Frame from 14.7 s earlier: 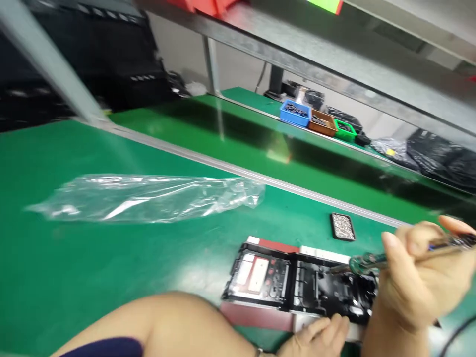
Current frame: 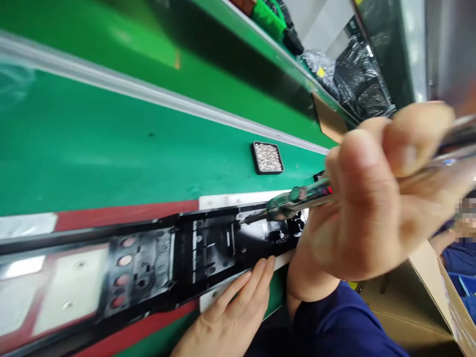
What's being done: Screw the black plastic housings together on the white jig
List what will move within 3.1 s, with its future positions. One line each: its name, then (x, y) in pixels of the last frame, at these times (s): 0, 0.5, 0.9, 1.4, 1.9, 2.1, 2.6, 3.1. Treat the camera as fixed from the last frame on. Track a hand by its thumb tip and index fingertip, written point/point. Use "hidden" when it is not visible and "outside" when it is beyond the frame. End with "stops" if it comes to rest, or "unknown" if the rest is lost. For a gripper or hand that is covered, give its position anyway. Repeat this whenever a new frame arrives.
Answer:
corded soldering iron with clear handle: (364, 183) (392, 163) (382, 164) (386, 163) (398, 162) (399, 162) stops

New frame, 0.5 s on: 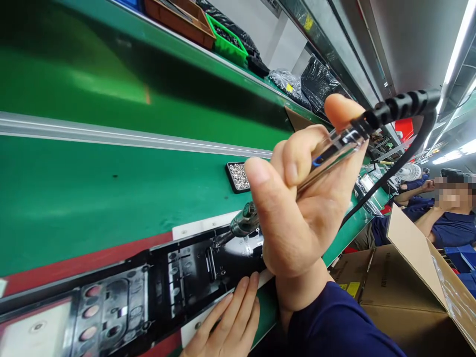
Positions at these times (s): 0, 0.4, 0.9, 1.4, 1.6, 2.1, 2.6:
right hand: (252, 159)/(292, 103) (256, 155)/(291, 105) (264, 148)/(308, 81) (271, 145)/(303, 96) (268, 147)/(299, 98) (266, 151)/(296, 102) (273, 145)/(309, 97)

